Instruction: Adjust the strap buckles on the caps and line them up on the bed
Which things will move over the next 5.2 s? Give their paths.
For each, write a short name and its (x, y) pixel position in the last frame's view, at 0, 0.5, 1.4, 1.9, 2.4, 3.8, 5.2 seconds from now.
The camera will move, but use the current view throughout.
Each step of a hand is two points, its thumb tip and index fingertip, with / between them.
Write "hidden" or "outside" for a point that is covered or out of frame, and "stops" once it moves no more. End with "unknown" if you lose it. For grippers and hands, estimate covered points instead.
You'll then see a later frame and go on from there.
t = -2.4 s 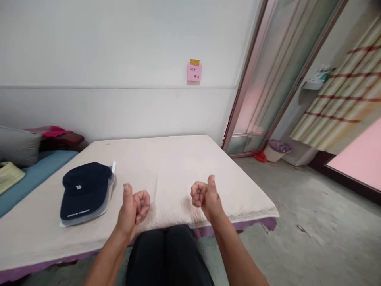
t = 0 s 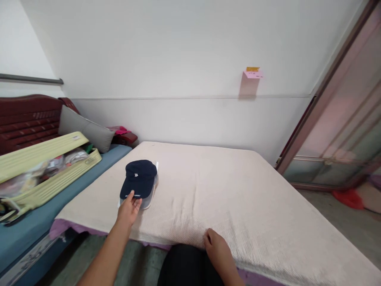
navy blue baseball cap: (139, 178) (158, 178) (216, 232) (205, 204) (204, 203) (206, 207) (207, 213)
left hand: (135, 192)/(134, 194) (154, 208)/(151, 205) (183, 200)/(191, 196) (187, 184)/(190, 181) (189, 187)/(187, 184) (194, 189)/(195, 186) (198, 188)/(200, 192)
right hand: (207, 235)/(208, 243) (204, 231)/(206, 242) (235, 217)/(230, 198) (221, 201)/(215, 187) (224, 194)/(214, 192) (216, 196)/(214, 192) (221, 187)/(220, 189)

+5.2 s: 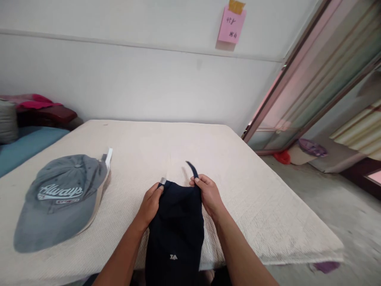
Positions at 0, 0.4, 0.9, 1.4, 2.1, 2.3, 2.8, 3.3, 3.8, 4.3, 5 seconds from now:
navy blue baseball cap: (176, 230) (176, 233) (176, 237) (175, 242) (173, 243) (173, 243) (172, 247) (173, 248) stops
left hand: (164, 185)/(167, 190) (166, 186)/(169, 184) (166, 187)/(167, 187) (169, 193)/(171, 195) (167, 193)/(168, 191) (168, 193)/(169, 192) (173, 198)/(173, 197) (174, 199)/(175, 199) (177, 201)/(178, 203) (176, 199)/(177, 203) (177, 204)/(176, 206)
right hand: (196, 178)/(195, 181) (200, 175)/(199, 178) (200, 189)/(199, 185) (182, 189)/(179, 198) (185, 195)/(185, 201) (184, 196)/(184, 203) (183, 195)/(181, 200) (183, 195)/(184, 203) (182, 197)/(183, 203) (183, 199)/(184, 203) (183, 201)/(183, 203)

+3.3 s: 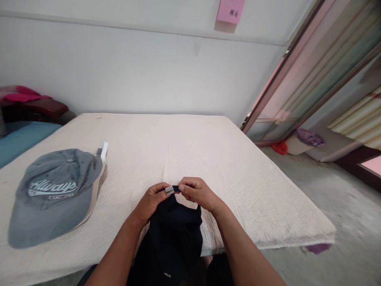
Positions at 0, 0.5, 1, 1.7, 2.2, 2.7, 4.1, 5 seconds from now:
left hand: (171, 191)/(172, 191) (174, 193)/(176, 195) (173, 191)/(174, 195) (174, 195)/(173, 198) (175, 194)/(174, 200) (175, 194)/(176, 198) (172, 192)/(171, 193) (169, 189)/(167, 197)
right hand: (180, 186)/(181, 195) (179, 189)/(181, 194) (180, 190)/(182, 195) (180, 193)/(180, 195) (178, 194)/(178, 193) (178, 194)/(178, 192) (183, 189)/(179, 188) (179, 191)/(177, 188)

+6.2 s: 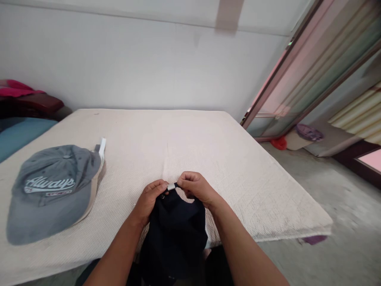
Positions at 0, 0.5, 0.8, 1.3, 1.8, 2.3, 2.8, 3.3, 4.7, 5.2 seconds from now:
left hand: (168, 184)/(165, 193) (172, 186)/(167, 194) (172, 186)/(167, 194) (165, 187)/(166, 189) (169, 191)/(170, 192) (165, 200)/(172, 189) (169, 191)/(169, 190) (171, 194)/(167, 196) (171, 196)/(167, 197) (172, 196)/(172, 196)
right hand: (177, 180)/(185, 186) (174, 193)/(174, 188) (175, 189)/(174, 186) (177, 189)/(174, 185) (179, 182)/(180, 186) (179, 182)/(183, 186) (180, 188)/(182, 188) (179, 192)/(182, 191) (180, 194)/(175, 188) (179, 192)/(176, 188)

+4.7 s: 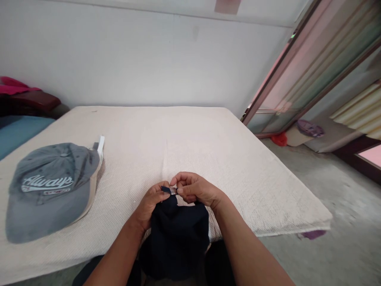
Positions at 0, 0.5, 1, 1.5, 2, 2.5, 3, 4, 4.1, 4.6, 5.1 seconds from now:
navy blue baseball cap: (176, 236) (176, 236) (176, 236) (177, 237) (176, 235) (178, 234) (168, 217) (174, 197) (179, 194) (160, 171) (179, 161)
left hand: (170, 193)/(167, 195) (171, 193)/(171, 193) (173, 196)/(176, 193) (175, 199)/(176, 194) (170, 188)/(167, 195) (167, 182)/(171, 191) (147, 172)/(157, 174) (136, 171)/(145, 164) (141, 172)/(152, 166) (136, 172)/(139, 158) (156, 169)/(164, 162)
right hand: (179, 191)/(174, 186) (178, 190)/(176, 185) (178, 189)/(174, 186) (177, 195)/(175, 190) (179, 181)/(178, 185) (176, 189)/(180, 193) (185, 181)/(183, 183) (203, 186)/(197, 180) (205, 181)/(200, 176) (205, 180)/(200, 182) (210, 169)/(209, 173)

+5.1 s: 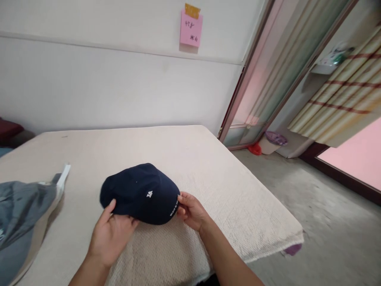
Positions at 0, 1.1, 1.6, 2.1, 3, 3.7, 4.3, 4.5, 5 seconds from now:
navy blue baseball cap: (141, 193) (206, 153) stops
gray "Always" baseball cap: (21, 222) (21, 222) (21, 222) (21, 222) hidden (128, 227) (118, 254) (108, 276) outside
left hand: (121, 203)/(132, 191) (129, 210)/(133, 208) (79, 224)/(76, 224) unknown
right hand: (179, 196)/(180, 200) (222, 162)/(220, 161) (204, 182)/(207, 179) (157, 203)/(161, 198) (125, 215)/(125, 212) (139, 193)/(129, 201) (126, 245)/(122, 223) (139, 256)/(120, 242) (147, 233)/(143, 237)

